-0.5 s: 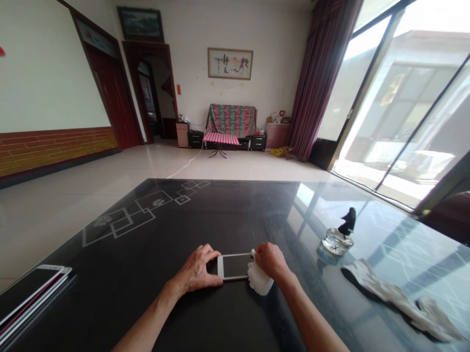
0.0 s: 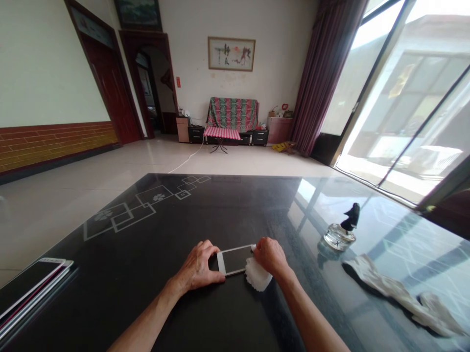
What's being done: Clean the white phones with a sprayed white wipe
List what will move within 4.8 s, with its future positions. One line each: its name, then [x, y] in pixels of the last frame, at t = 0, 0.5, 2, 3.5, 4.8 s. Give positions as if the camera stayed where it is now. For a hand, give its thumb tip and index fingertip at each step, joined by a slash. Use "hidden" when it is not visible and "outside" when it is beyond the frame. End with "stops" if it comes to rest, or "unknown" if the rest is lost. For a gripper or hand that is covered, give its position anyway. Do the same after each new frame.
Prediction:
white wipe with zigzag edges: [257, 275] [264, 293] [265, 298] [256, 282] [240, 270]
left hand: [222, 278]/[220, 257] [222, 277]/[221, 257] [219, 264]/[222, 251] stops
right hand: [253, 247]/[258, 249] [266, 261]/[263, 266] [258, 263]/[254, 268] [244, 252]/[241, 259] [234, 243]/[231, 248]

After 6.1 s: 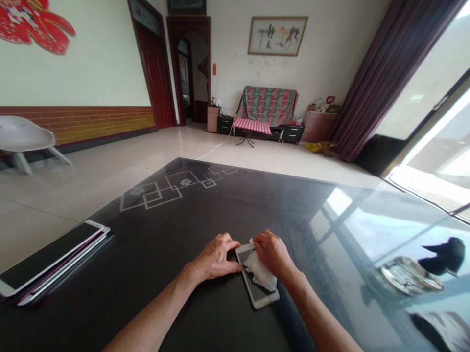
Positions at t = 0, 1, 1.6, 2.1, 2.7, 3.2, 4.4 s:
white smartphone: [255, 274] [252, 271] [250, 272] [250, 271] [253, 272] [254, 274] [247, 280]
white wipe with zigzag edges: [261, 273] [258, 293] [255, 290] [261, 300] [277, 319] [279, 324] [276, 320]
left hand: [243, 269]/[243, 251] [241, 266]/[244, 253] [238, 265]/[242, 253] [236, 261]/[242, 254] [233, 258]/[241, 255] [236, 260]/[258, 245] [229, 295]/[241, 267]
right hand: [258, 241]/[253, 244] [255, 257]/[250, 266] [249, 256]/[242, 262] [251, 264]/[244, 271] [265, 280]/[253, 282] stops

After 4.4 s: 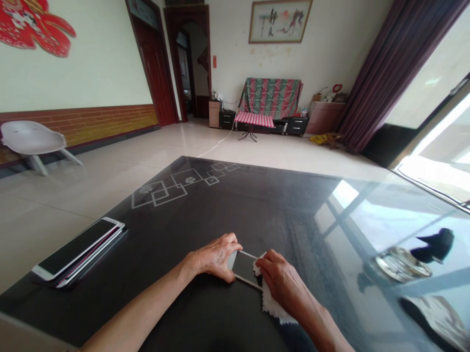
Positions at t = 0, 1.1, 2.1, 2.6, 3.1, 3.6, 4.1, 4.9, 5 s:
white smartphone: [248, 269] [245, 232] [241, 224] [240, 223] [240, 223] [230, 215] [231, 222] [234, 225] [233, 220]
white wipe with zigzag edges: [273, 302] [265, 258] [246, 268] [248, 255] [248, 237] [237, 243] [249, 232] [248, 235] [243, 239]
left hand: [232, 281]/[242, 257] [236, 247]/[233, 244] [234, 242]/[231, 229] [235, 241]/[235, 241] [232, 239]/[235, 243] [223, 227]/[227, 233] [223, 236]/[228, 242] [230, 238]/[234, 245] [230, 237]/[233, 243]
right hand: [265, 267]/[255, 271] [270, 238]/[266, 230] [247, 242]/[243, 238] [251, 230]/[246, 223] [254, 220]/[247, 212] [244, 223]/[235, 215] [257, 212]/[252, 206] [253, 213]/[248, 210] [251, 213]/[245, 210]

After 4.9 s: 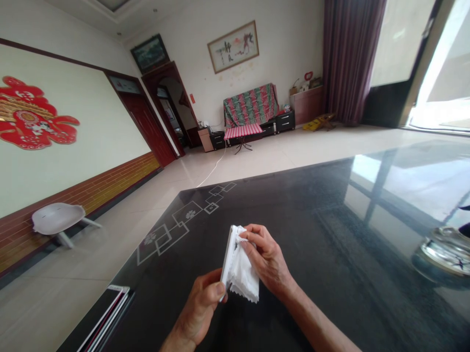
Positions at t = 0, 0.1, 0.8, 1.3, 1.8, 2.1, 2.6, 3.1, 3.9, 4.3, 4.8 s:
white smartphone: [228, 262] [225, 256] [231, 257] [233, 245] [236, 251] [242, 263] [246, 296] [231, 316] [235, 325] [234, 334] [243, 339]
white wipe with zigzag edges: [244, 271] [239, 278] [244, 264] [243, 255] [245, 269] [257, 303] outside outside outside outside outside
left hand: [223, 283]/[234, 288] [223, 282]/[233, 284] [225, 277]/[236, 275] [230, 266]/[239, 262] [235, 282]/[232, 265] [241, 306]/[237, 278] outside/[248, 333] outside/[244, 344] outside/[234, 348] outside outside
right hand: [244, 241]/[238, 240] [241, 243]/[234, 240] [247, 238]/[238, 232] [246, 232]/[236, 227] [243, 232]/[233, 230] [250, 250]/[240, 248] [263, 295]/[250, 285] [255, 306]/[237, 298] [275, 307]/[254, 308] [276, 322]/[260, 323] [284, 330]/[273, 337]

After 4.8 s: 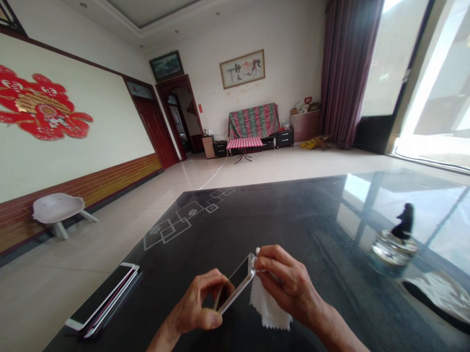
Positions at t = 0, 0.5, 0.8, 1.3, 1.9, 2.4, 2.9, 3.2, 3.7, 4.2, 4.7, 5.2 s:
white smartphone: [236, 284] [239, 288] [239, 288] [234, 267] [237, 272] [237, 276] [239, 278] [239, 277] [242, 286] [245, 292] [246, 298] [250, 287]
white wipe with zigzag edges: [269, 303] [271, 307] [271, 299] [259, 314] [286, 302] [297, 305] [304, 311] [309, 312] [307, 327] [305, 336] [305, 332] [293, 299]
left hand: [225, 323]/[230, 301] [228, 322]/[232, 302] [228, 320]/[231, 302] [224, 300]/[231, 284] [229, 306]/[233, 282] [220, 299]/[227, 269] [219, 293]/[225, 262] [220, 289]/[225, 260] [222, 293]/[229, 266] [223, 301]/[231, 271] [223, 310]/[232, 277] [236, 309]/[241, 276]
right hand: [262, 270]/[255, 272] [266, 274]/[259, 277] [266, 268]/[258, 270] [265, 298]/[251, 295] [268, 256]/[262, 265] [265, 266]/[261, 278] [270, 278]/[268, 287] [276, 278]/[271, 283] [274, 293]/[271, 293] [280, 300]/[271, 295] [274, 290]/[271, 290] [278, 261]/[276, 264]

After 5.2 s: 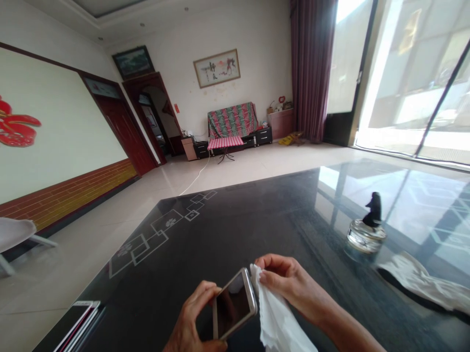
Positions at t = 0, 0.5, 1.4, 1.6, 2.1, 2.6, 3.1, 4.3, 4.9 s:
white smartphone: [234, 305] [239, 291] [235, 292] [236, 291] [237, 291] [236, 285] [233, 282] [225, 280] [224, 279]
white wipe with zigzag edges: [278, 321] [269, 293] [259, 285] [259, 286] [257, 293] [253, 292] [248, 292] [237, 290] [239, 284]
left hand: [220, 336]/[223, 294] [219, 316]/[229, 284] [220, 318]/[225, 279] [223, 318]/[227, 281] [220, 314]/[227, 281] [229, 316]/[230, 278] [232, 316]/[229, 270] [228, 299]/[227, 262] [222, 302]/[226, 262]
right hand: [259, 276]/[259, 278] [252, 264]/[254, 266] [251, 257]/[252, 266] [251, 257]/[248, 262] [252, 262]/[246, 264] [249, 260]/[246, 261] [243, 258]/[240, 261] [232, 258]/[227, 263] [237, 261]/[231, 264]

